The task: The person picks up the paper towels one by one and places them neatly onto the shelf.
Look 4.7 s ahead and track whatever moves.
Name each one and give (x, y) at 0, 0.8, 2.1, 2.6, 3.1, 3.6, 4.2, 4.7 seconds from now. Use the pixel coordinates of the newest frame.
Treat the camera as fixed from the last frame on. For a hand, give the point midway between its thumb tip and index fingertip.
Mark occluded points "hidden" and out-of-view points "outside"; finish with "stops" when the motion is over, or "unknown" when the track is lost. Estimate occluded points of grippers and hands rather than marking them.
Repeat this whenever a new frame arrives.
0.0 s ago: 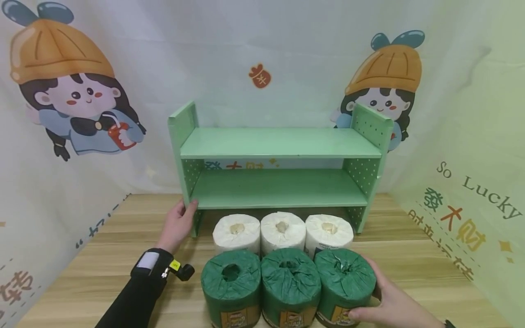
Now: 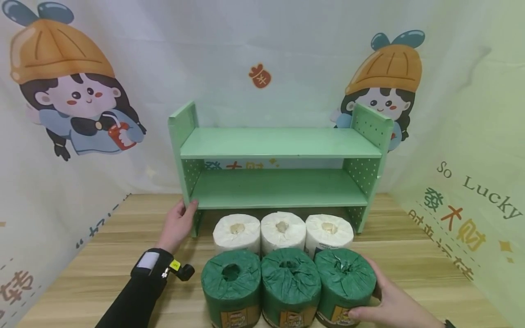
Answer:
green-wrapped paper roll: (344, 286) (351, 284) (328, 223) (293, 201) (281, 192) (272, 186) (255, 181) (241, 178)
right hand: (338, 269) (345, 267) (326, 209) (291, 189) (282, 180) (275, 176) (258, 173) (252, 176)

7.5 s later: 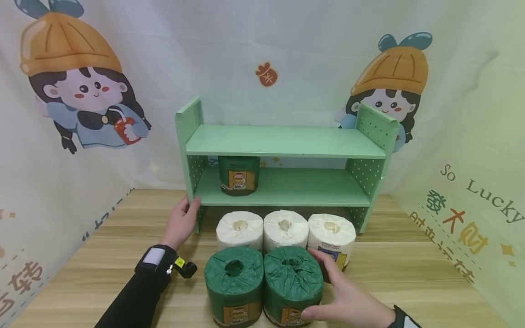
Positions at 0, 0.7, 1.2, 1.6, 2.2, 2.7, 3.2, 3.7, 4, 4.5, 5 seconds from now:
green-wrapped paper roll: (293, 286) (293, 286) (293, 287) (295, 289) (296, 292) (298, 293) (300, 289) (305, 278) (303, 271) (302, 247) (303, 215)
right hand: (298, 265) (291, 271) (289, 270) (290, 273) (290, 274) (292, 274) (295, 271) (299, 260) (297, 252) (295, 231) (300, 202)

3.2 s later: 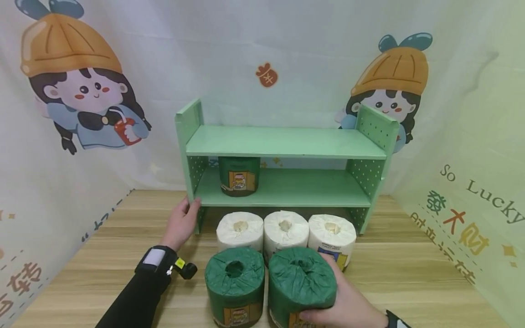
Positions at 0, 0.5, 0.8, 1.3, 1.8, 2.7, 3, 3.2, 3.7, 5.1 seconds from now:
green-wrapped paper roll: (301, 290) (305, 279) (304, 272) (302, 248) (303, 215) (301, 192) (299, 190) (297, 186) (293, 180) (288, 175)
right hand: (295, 272) (299, 261) (298, 253) (296, 232) (300, 203) (299, 181) (301, 180) (300, 178) (293, 173) (296, 173)

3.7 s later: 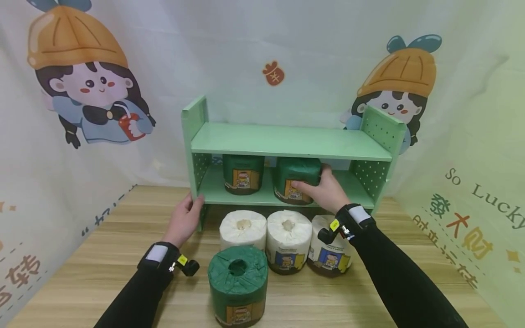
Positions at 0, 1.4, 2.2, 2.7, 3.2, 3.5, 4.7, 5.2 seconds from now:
green-wrapped paper roll: (238, 285) (238, 285) (238, 285) (238, 285) (238, 285) (238, 285) (241, 290) (245, 293)
right hand: (297, 173) (300, 172) (296, 188) (278, 223) (259, 259) (253, 262) (241, 274) (242, 274)

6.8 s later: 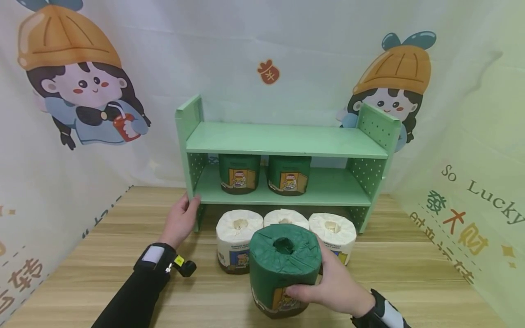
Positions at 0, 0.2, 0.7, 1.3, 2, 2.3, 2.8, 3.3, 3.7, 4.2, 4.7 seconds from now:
green-wrapped paper roll: (284, 270) (293, 259) (319, 225) (340, 198) (342, 189) (341, 185) (339, 180) stops
left hand: (198, 189) (197, 189) (198, 189) (197, 189) (198, 189) (198, 189) (198, 189) (197, 189) (198, 189) (198, 189) (189, 182)
right hand: (281, 250) (288, 242) (312, 210) (331, 187) (339, 182) (338, 178) (340, 174) (339, 172) (340, 171) (338, 173) (344, 180)

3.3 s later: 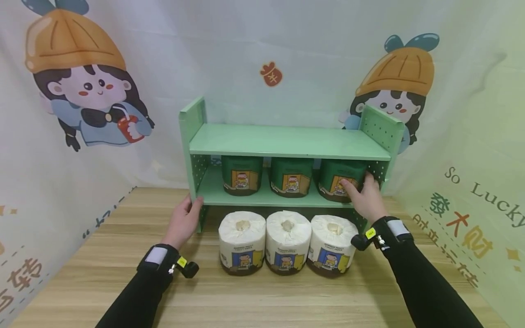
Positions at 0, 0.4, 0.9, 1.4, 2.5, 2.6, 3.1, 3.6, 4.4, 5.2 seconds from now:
left hand: (200, 190) (200, 190) (201, 191) (192, 183) (229, 220) (229, 222) (232, 229) (233, 231) (229, 229) (226, 227)
right hand: (342, 173) (342, 172) (340, 174) (347, 181) (356, 191) (355, 195) stops

